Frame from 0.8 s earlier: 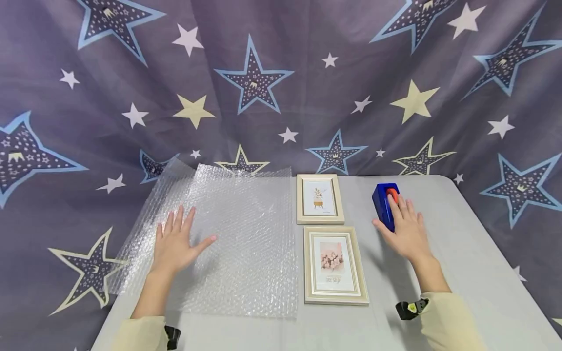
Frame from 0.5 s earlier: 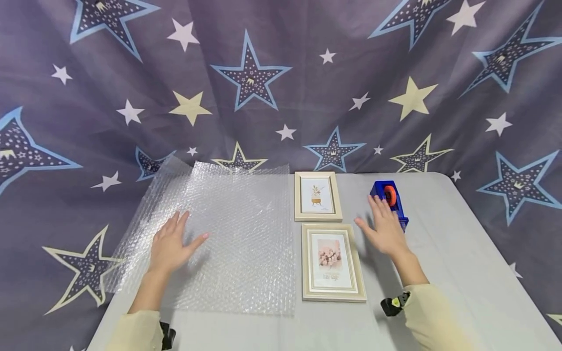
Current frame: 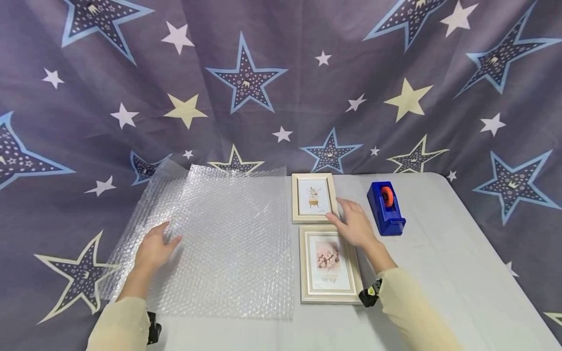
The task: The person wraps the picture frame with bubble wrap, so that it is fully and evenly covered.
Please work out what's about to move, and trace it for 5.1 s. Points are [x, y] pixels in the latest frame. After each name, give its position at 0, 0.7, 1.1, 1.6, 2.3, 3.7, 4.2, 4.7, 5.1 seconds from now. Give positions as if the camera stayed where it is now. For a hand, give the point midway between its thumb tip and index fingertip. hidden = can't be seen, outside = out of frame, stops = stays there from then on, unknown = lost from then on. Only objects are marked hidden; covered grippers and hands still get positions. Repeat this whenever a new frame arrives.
left hand: [170, 228] [164, 233] [165, 236] [165, 239] [164, 221] [272, 233] [297, 249] stops
right hand: [326, 205] [291, 207] [283, 209] [279, 215] [285, 223] [349, 235] [349, 254] stops

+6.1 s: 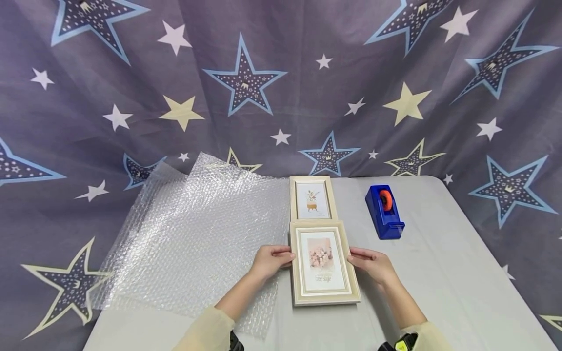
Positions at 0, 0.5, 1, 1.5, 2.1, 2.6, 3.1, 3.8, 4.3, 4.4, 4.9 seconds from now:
cream picture frame with pink flower print: [322, 261] [309, 256] [287, 246] [260, 245] [237, 240] [229, 242] stops
left hand: [289, 252] [274, 246] [252, 239] [224, 240] [202, 237] [195, 240] stops
right hand: [341, 253] [328, 244] [306, 234] [278, 231] [254, 227] [245, 229] stops

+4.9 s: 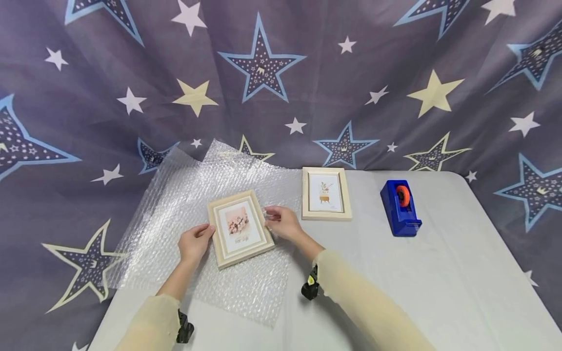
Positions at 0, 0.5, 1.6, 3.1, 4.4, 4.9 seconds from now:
left hand: [205, 225] [210, 231] [210, 233] [218, 241] [218, 239] [204, 205]
right hand: [259, 216] [278, 243] [269, 255] [262, 227] [249, 237] [249, 237]

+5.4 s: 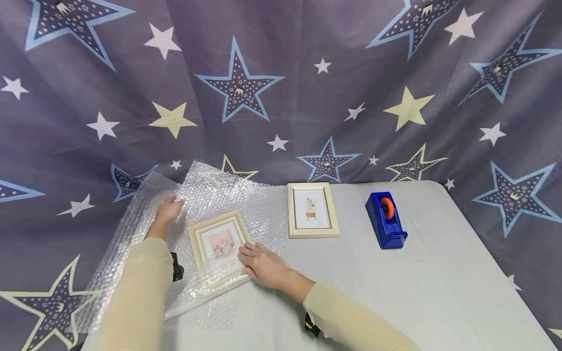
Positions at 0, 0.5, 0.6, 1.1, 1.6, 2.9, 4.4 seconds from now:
left hand: [174, 198] [189, 194] [192, 193] [200, 222] [207, 246] [221, 268] [227, 274]

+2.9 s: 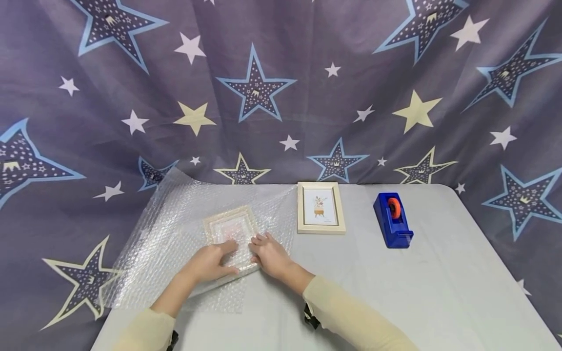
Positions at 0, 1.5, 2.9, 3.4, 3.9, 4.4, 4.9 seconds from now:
left hand: [233, 256] [238, 262] [238, 263] [238, 264] [238, 264] [243, 258] [249, 237]
right hand: [246, 253] [286, 227] [278, 209] [255, 207] [269, 206] [277, 208] [277, 208]

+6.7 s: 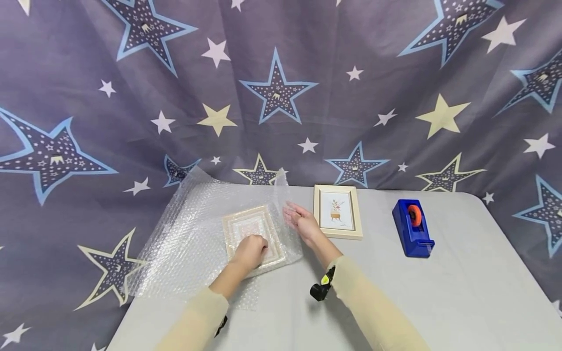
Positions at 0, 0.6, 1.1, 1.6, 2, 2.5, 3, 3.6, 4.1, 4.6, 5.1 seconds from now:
left hand: [258, 251] [260, 259] [260, 259] [256, 266] [256, 259] [241, 228] [240, 243] [241, 243] unknown
right hand: [284, 208] [275, 209] [264, 214] unknown

